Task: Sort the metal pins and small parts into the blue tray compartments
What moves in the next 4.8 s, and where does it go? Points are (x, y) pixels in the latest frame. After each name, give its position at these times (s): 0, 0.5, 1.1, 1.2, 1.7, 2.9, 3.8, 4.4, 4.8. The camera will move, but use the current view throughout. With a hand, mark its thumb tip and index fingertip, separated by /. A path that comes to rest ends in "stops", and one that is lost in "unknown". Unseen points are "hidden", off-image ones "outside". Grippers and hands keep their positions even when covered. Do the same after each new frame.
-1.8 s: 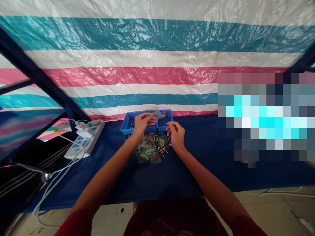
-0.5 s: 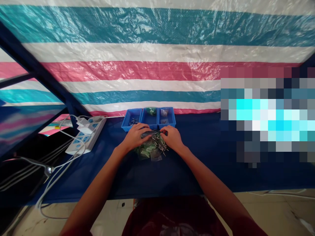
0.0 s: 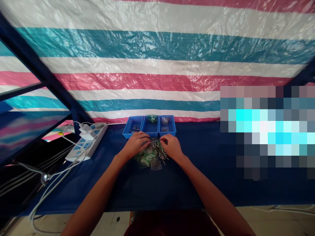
left hand: (150, 142)/(150, 142) (147, 136)/(149, 136) (151, 138)/(153, 139) (151, 138)/(154, 139) (153, 138)/(153, 136) (153, 141)/(152, 134) (153, 139)/(152, 140) (153, 139)/(152, 141) (155, 140)/(153, 145)
right hand: (161, 141)/(159, 141) (162, 137)/(159, 140) (157, 140)/(155, 142) (157, 140)/(155, 142) (160, 137)/(158, 138) (159, 138)/(157, 139) (159, 139)/(157, 141) (160, 139)/(156, 132) (159, 140)/(154, 133)

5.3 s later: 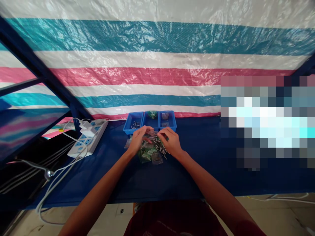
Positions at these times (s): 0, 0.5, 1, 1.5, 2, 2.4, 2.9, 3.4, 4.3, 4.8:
left hand: (148, 127)/(154, 131) (153, 134)/(152, 134) (155, 135)/(154, 134) (154, 134)/(153, 135) (154, 135)/(153, 136) (157, 138)/(155, 140) (155, 135)/(155, 135) stops

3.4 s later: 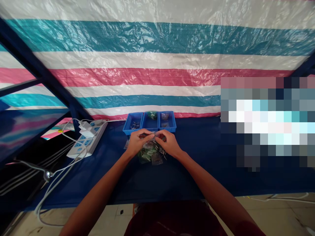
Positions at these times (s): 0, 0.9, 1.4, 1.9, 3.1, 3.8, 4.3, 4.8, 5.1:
right hand: (155, 138)/(155, 137) (157, 136)/(157, 139) (159, 133)/(158, 136) (163, 130)/(161, 132) (158, 141)/(158, 139) (159, 142)/(158, 139) (159, 141)/(158, 140) (158, 138)/(159, 138) (159, 135)/(159, 136)

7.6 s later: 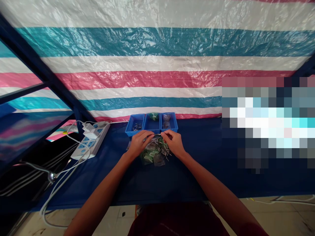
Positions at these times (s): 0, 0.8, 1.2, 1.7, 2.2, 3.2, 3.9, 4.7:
left hand: (153, 136)/(154, 135) (152, 136)/(153, 135) (153, 136)/(154, 134) (151, 134)/(151, 135) (149, 133)/(153, 130) (152, 135)/(153, 135) (150, 133)/(148, 139) (146, 130)/(147, 131)

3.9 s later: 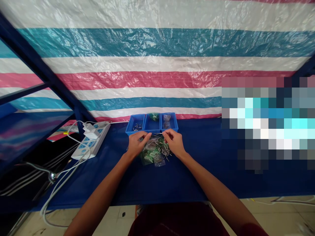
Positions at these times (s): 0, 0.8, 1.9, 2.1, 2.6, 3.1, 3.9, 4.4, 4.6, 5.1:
left hand: (151, 134)/(148, 139) (146, 130)/(147, 132) (152, 134)/(153, 132) stops

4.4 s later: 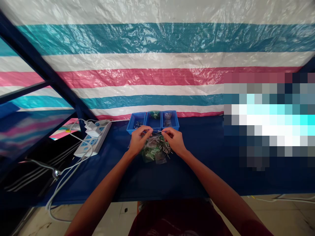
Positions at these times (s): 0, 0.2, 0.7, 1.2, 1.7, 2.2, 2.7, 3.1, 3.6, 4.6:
left hand: (152, 131)/(153, 132) (153, 131)/(153, 132) (154, 132)/(153, 130) (154, 130)/(151, 130) (155, 131)/(158, 127) (156, 132)/(156, 125) (154, 130)/(156, 130) (158, 135)/(156, 133) (154, 131)/(152, 131) (155, 131)/(157, 129)

